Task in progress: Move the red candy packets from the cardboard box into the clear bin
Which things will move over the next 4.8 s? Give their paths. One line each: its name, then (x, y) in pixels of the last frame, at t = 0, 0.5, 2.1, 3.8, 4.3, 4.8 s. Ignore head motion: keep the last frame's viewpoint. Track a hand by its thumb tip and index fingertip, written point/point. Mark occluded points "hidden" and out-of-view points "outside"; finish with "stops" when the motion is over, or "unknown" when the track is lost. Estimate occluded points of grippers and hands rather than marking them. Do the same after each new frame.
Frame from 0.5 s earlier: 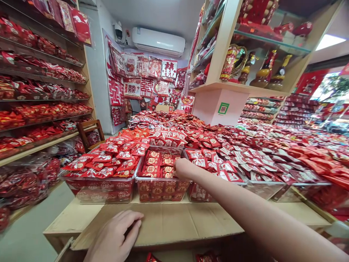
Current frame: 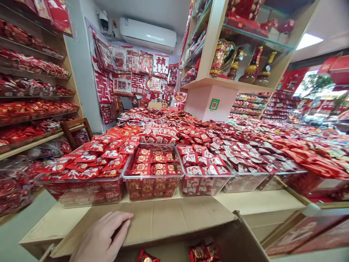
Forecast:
left hand: (129, 223)/(133, 217) (133, 224)/(137, 215) (129, 220)/(127, 230) (130, 222)/(130, 227) (130, 220)/(131, 226) (142, 231)/(157, 228)

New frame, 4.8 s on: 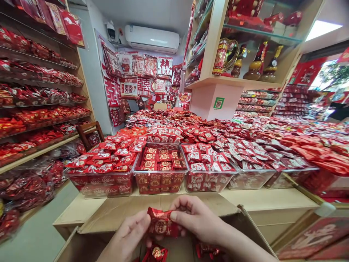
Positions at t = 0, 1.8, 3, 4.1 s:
red candy packet: (162, 223) (177, 181) hidden hidden
left hand: (151, 215)/(163, 215) (139, 207)/(140, 205) (138, 211)/(142, 209) (145, 210)/(144, 203)
right hand: (169, 220)/(170, 220) (175, 179)/(175, 178) (149, 159)/(149, 160) outside

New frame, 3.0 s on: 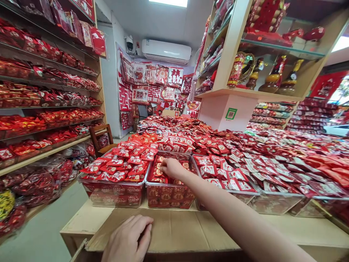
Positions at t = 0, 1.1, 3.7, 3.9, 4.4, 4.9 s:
left hand: (150, 227)/(153, 224) (157, 227)/(156, 218) (148, 222)/(152, 214) (148, 222)/(152, 215) (150, 221)/(152, 218) (155, 226)/(157, 217)
right hand: (162, 168)/(161, 168) outside (164, 156)/(166, 158) (164, 162)/(165, 163) (171, 164)/(169, 164) outside

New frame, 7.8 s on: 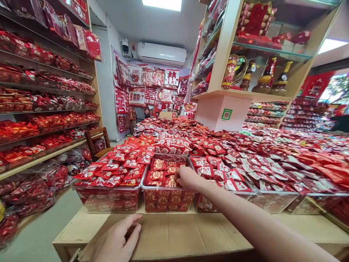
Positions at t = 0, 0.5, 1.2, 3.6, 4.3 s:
red candy packet: hidden hidden hidden outside (214, 254)
red candy packet: hidden hidden hidden (193, 251) (185, 239)
left hand: (137, 222)/(141, 217) (139, 223)/(142, 218) (139, 225)/(142, 220) (201, 250)/(198, 233) (203, 241)/(192, 225)
right hand: (179, 181)/(176, 183) (164, 185)/(166, 181) (184, 172)/(180, 171) outside/(199, 259) (221, 261)/(225, 261)

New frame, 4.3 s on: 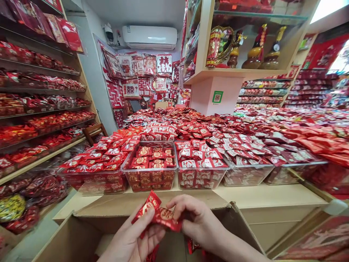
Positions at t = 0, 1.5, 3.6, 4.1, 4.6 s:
red candy packet: (168, 218) (155, 153) hidden hidden hidden
red candy packet: (147, 209) (131, 190) hidden hidden hidden
left hand: (159, 209)/(160, 199) (133, 193)/(134, 186) unknown
right hand: (173, 222)/(176, 222) (154, 159)/(153, 159) outside outside outside

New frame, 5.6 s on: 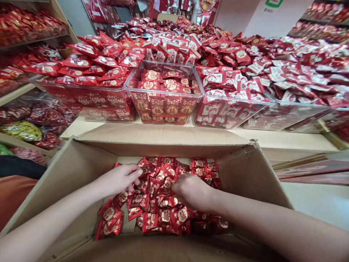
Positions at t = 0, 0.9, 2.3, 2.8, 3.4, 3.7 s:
red candy packet: hidden (169, 155) (178, 56) hidden hidden hidden
pile of red candy packets: (159, 198) hidden hidden hidden hidden (155, 170)
left hand: (144, 172)/(145, 176) (169, 160)/(170, 156) unknown
right hand: (178, 194)/(181, 198) (170, 162)/(172, 158) (175, 61)/(179, 63) (172, 69)/(176, 69) (163, 68)/(163, 70) (173, 87)/(168, 92)

